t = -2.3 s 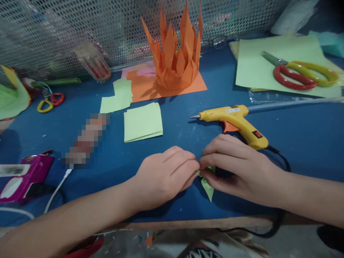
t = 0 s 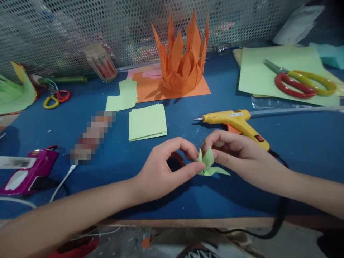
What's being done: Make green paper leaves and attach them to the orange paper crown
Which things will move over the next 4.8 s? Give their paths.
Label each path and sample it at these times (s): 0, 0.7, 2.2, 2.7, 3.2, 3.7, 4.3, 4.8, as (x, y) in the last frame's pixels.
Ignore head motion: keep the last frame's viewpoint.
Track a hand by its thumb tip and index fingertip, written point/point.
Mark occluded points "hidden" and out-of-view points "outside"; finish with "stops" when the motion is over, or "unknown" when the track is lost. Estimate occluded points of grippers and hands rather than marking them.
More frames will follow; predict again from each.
folded green paper leaf piece: (207, 165) (201, 158) (197, 163) (199, 159) (205, 159) (206, 157) (202, 154) (202, 156)
left hand: (207, 168)/(196, 164) (199, 163)/(196, 157) (194, 162)/(197, 168) (193, 160)/(195, 165) (196, 171)/(201, 175) (191, 178)/(202, 183) (208, 215)/(196, 205) (191, 192)/(183, 199)
right hand: (203, 152)/(205, 156) (203, 155)/(205, 161) (205, 165)/(203, 168) (204, 159)/(207, 164) (207, 156)/(210, 162) (206, 153)/(209, 160) (207, 145)/(210, 154) (206, 146)/(210, 154)

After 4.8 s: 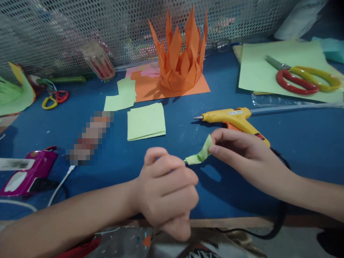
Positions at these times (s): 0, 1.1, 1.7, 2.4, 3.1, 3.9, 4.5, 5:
folded green paper leaf piece: (200, 156) (208, 166) (208, 172) (204, 168) (203, 169) (202, 168) (203, 164) (205, 166)
left hand: (189, 193)/(181, 200) (203, 163)/(202, 162) (204, 167)/(200, 171) (204, 166)/(199, 169) (195, 170)/(196, 182) (185, 143)/(178, 146) (199, 170)/(199, 160) (204, 169)/(202, 171)
right hand: (204, 146)/(209, 154) (203, 152)/(214, 163) (202, 154)/(209, 167) (205, 153)/(210, 166) (199, 160)/(209, 171) (208, 152)/(214, 165) (209, 144)/(209, 156) (207, 149)/(209, 158)

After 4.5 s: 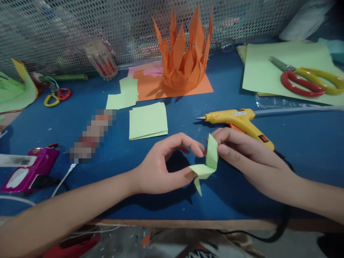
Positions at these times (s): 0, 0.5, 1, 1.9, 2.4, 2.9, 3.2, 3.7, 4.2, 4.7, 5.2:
folded green paper leaf piece: (207, 165) (209, 167) (207, 169) (200, 160) (194, 154) (197, 158) stops
yellow hot glue gun: (240, 120) (240, 120) (240, 120) (240, 120) (285, 89) (277, 131) (276, 130) (273, 132) (271, 132) stops
left hand: (203, 171)/(203, 161) (208, 170)/(206, 172) (215, 184)/(199, 164) (193, 162)/(192, 168) (189, 157)/(187, 162) (195, 163)/(192, 165) stops
right hand: (213, 145)/(213, 157) (212, 150)/(213, 159) (210, 154)/(213, 163) (230, 141)/(248, 127) (251, 124)/(260, 124) (237, 144)/(249, 140) (239, 143)/(248, 139) (241, 144)/(254, 144) (238, 145)/(248, 143) (238, 142)/(245, 140) (240, 143)/(245, 141)

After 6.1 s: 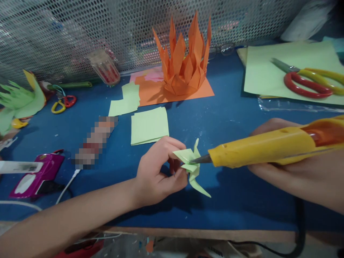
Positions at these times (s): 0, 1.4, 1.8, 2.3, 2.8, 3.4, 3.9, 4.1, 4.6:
folded green paper leaf piece: (191, 165) (197, 168) (188, 162) (189, 161) (183, 154) (191, 161) (209, 183) (212, 188) (212, 186)
yellow hot glue gun: (276, 145) (283, 154) (283, 154) (284, 161) (288, 144) (242, 126) (250, 128) stops
left hand: (194, 166)/(187, 167) (194, 170)/(192, 172) (192, 160)/(184, 164) (189, 161)/(186, 163) (183, 155)/(183, 157) (191, 164)/(194, 165) (208, 187)/(211, 186) (209, 188)/(212, 190) (207, 190)/(213, 187)
right hand: (241, 153)/(249, 151) (242, 152)/(258, 150) (242, 152)/(261, 151) (256, 162)/(258, 153) (245, 150)/(259, 143) (237, 123)/(265, 132) (215, 199)/(207, 170) (216, 190)/(212, 177) (214, 188)/(208, 177)

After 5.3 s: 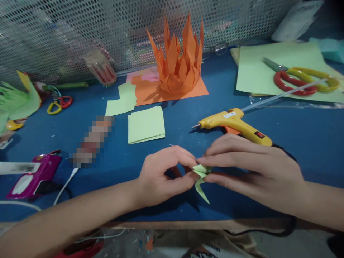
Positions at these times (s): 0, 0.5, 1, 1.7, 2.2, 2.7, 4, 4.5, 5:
folded green paper leaf piece: (200, 174) (199, 174) (199, 172) (200, 171) (201, 173) (202, 176) (207, 183) (216, 171) (205, 176)
left hand: (202, 174)/(200, 176) (197, 172)/(195, 176) (196, 171)/(199, 165) (198, 169)/(197, 168) (200, 172)/(197, 169) (201, 171)/(200, 169) (205, 185)/(211, 188) (197, 170)/(204, 169) (203, 170)/(196, 152)
right hand: (205, 173)/(197, 168) (206, 172)/(198, 170) (206, 166)/(197, 168) (207, 165)/(197, 168) (207, 170)/(198, 167) (204, 173)/(207, 175) (208, 176)/(215, 184) (208, 164)/(204, 153) (205, 166)/(200, 151)

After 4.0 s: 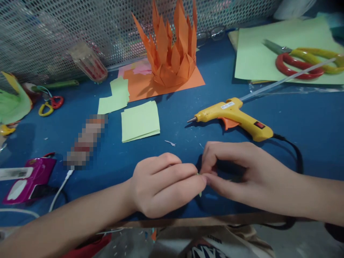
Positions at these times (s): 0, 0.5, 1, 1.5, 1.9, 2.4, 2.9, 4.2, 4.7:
folded green paper leaf piece: (200, 183) (210, 169) (198, 175) (196, 174) (199, 172) (199, 170) (200, 168) (195, 163) (200, 171)
left hand: (197, 186)/(205, 188) (190, 168)/(196, 168) (196, 168)/(188, 149) (200, 169)/(195, 170) (200, 170)/(197, 175) (199, 169)/(197, 172) (200, 169)/(198, 173) (195, 166)/(195, 170) (198, 170)/(196, 175)
right hand: (203, 174)/(210, 183) (201, 162)/(197, 150) (198, 164)/(192, 148) (197, 166)/(197, 154) (203, 166)/(202, 170) (206, 163)/(203, 169) (203, 157)/(207, 164) (206, 158)/(199, 160) (212, 163)/(195, 168)

